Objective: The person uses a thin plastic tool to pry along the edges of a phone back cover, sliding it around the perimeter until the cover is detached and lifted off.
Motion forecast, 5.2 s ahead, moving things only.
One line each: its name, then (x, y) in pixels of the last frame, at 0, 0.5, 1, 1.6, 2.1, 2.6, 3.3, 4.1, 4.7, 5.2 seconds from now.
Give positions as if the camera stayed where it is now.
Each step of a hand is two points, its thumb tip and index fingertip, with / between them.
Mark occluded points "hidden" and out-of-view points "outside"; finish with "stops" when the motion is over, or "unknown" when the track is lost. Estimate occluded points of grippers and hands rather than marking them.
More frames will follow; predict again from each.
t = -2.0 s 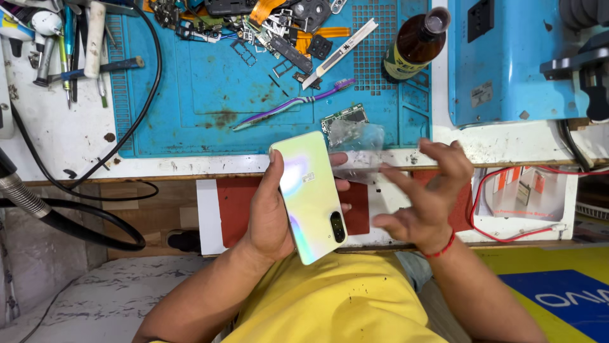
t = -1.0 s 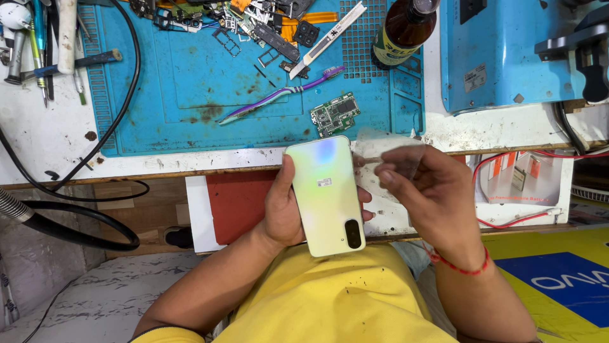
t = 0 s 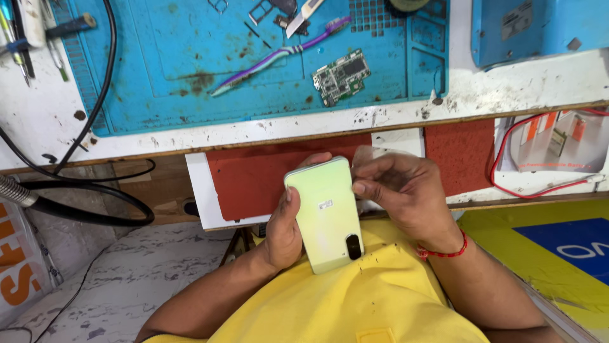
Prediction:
thin clear plastic pry sheet: (383, 168) (384, 179) (384, 199) (382, 202) (385, 196) (384, 190) (381, 203) (381, 188) (381, 206) (413, 177)
left hand: (290, 184)/(328, 157) (293, 190)/(332, 164) (291, 188)/(340, 168) (290, 188)/(335, 170) (293, 188)/(334, 164) (290, 188)/(338, 165) (287, 186)/(337, 165) (294, 187)/(327, 157) (291, 176)/(330, 168) (293, 178)/(335, 163)
right hand: (360, 187)/(359, 178) (364, 197)/(363, 189) (363, 212)/(361, 202) (361, 215)/(357, 208) (364, 212)/(364, 200) (363, 209)/(367, 202) (356, 218)/(358, 211) (360, 212)/(364, 205) (359, 223)/(363, 216) (400, 192)/(400, 188)

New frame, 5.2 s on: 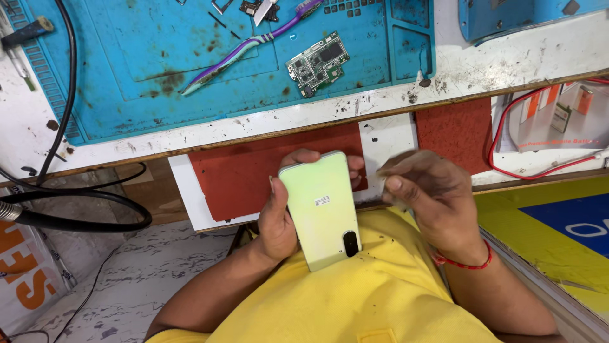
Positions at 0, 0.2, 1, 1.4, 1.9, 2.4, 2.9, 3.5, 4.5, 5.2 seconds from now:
iridescent pale green smartphone: (323, 211) (327, 206) (356, 162) (352, 158) (351, 159) (353, 162) (349, 169) (341, 198) (337, 200) (335, 205)
thin clear plastic pry sheet: (406, 166) (422, 145) (475, 92) (469, 90) (471, 81) (465, 93) (459, 70) (408, 147) (390, 173) (389, 173)
left hand: (274, 177)/(319, 157) (279, 163)/(336, 138) (307, 126)/(377, 79) (294, 104)/(374, 69) (291, 106)/(374, 70) (301, 128)/(375, 73) (298, 128)/(353, 74) (294, 163)/(338, 136) (292, 167)/(336, 140) (292, 170)/(337, 147)
right hand: (394, 182)/(395, 177) (413, 156)/(414, 148) (427, 90)/(433, 79) (421, 86)/(440, 73) (420, 82)/(436, 70) (412, 85)/(434, 71) (405, 101)/(406, 94) (379, 166)/(374, 168) (365, 188)/(363, 192) (366, 189)/(361, 196)

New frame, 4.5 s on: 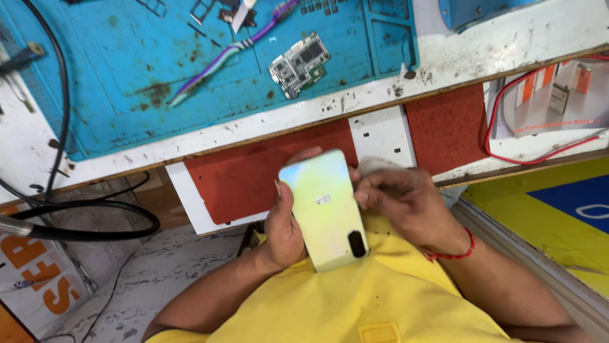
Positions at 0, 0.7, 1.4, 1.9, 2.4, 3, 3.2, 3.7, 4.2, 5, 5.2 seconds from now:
iridescent pale green smartphone: (324, 211) (324, 215) (322, 214) (331, 218) (338, 217) (333, 154) (300, 139) (329, 189) (327, 192) (309, 230) (309, 233)
thin clear plastic pry sheet: (383, 177) (381, 177) (378, 182) (391, 159) (385, 158) (451, 114) (407, 167) (401, 165) (417, 108) (377, 178) (382, 189)
left hand: (277, 181)/(322, 150) (279, 184)/(324, 156) (274, 187)/(318, 157) (286, 190)/(331, 154) (296, 182)/(370, 161) (183, 156)/(317, 140) (211, 168)/(301, 106) (280, 173)/(350, 141) (274, 162)/(362, 155) (319, 194)/(334, 231) (324, 196)/(339, 231)
right hand: (358, 194)/(357, 198) (359, 195)/(355, 202) (358, 200)/(356, 210) (363, 173)/(363, 169) (370, 163)/(343, 151) (413, 125)/(405, 119) (380, 175)/(375, 161) (373, 173)/(374, 161) (385, 124)/(376, 117) (352, 186)/(348, 179) (357, 185)/(351, 183)

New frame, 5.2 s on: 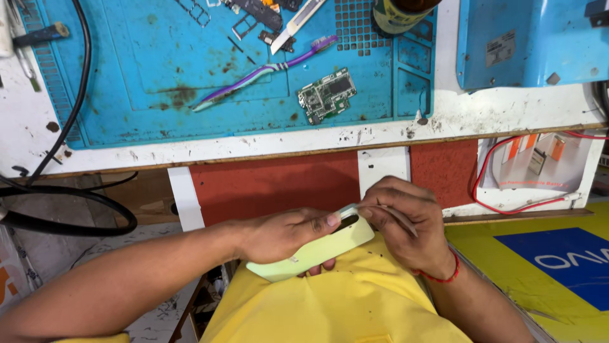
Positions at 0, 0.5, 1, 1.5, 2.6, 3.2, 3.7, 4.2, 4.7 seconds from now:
iridescent pale green smartphone: (314, 249) (312, 252) (310, 251) (310, 252) (321, 238) (305, 203) (311, 217) (311, 222) (309, 229)
thin clear plastic pry sheet: (388, 215) (380, 219) (386, 211) (372, 215) (396, 200) (395, 206) (381, 228) (378, 238) (375, 236)
left hand: (336, 215)/(341, 250) (331, 208)/(334, 259) (328, 206)/(333, 261) (327, 201)/(336, 260) (242, 157)/(334, 196) (226, 182)/(270, 152) (242, 187)/(286, 170) (244, 184)/(295, 173) (240, 207)/(290, 189)
right hand: (366, 209)/(360, 206) (373, 217)/(359, 211) (377, 213)/(360, 210) (359, 211)/(358, 206) (385, 203)/(372, 201) (378, 226)/(363, 215) (364, 236)/(360, 240) (360, 245)/(353, 240) (358, 246)/(355, 244)

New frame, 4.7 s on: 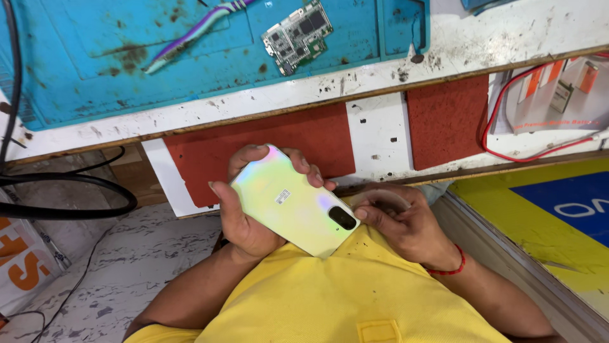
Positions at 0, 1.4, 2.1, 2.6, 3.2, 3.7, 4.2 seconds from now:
iridescent pale green smartphone: (294, 202) (293, 204) (285, 201) (289, 204) (292, 205) (282, 193) (287, 195)
thin clear plastic pry sheet: (380, 201) (383, 195) (385, 188) (388, 197) (379, 198) (373, 189) (375, 196)
left hand: (212, 185)/(267, 158) (202, 193)/(261, 159) (192, 188)/(251, 154) (197, 192)/(256, 158) (204, 194)/(260, 161) (195, 160)/(257, 140) (211, 154)/(274, 141)

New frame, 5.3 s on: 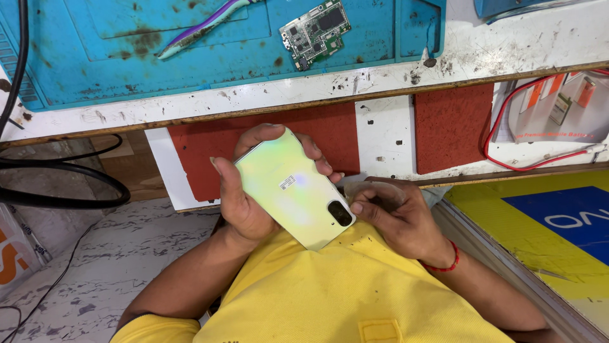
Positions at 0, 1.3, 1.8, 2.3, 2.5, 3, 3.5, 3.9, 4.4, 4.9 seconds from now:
left hand: (211, 158)/(279, 137) (218, 177)/(281, 151) (219, 171)/(282, 149) (209, 172)/(275, 147) (205, 173)/(271, 145) (205, 182)/(265, 150) (218, 157)/(286, 132) (217, 154)/(283, 133) (215, 164)/(282, 140) (213, 173)/(280, 141)
right hand: (354, 207)/(356, 212) (348, 201)/(338, 202) (350, 202)/(340, 199) (356, 216)/(356, 215) (360, 212)/(358, 215) (351, 202)/(349, 208) (356, 212)/(355, 213) (355, 211)/(356, 212) (351, 200)/(342, 195) (346, 205)/(338, 201)

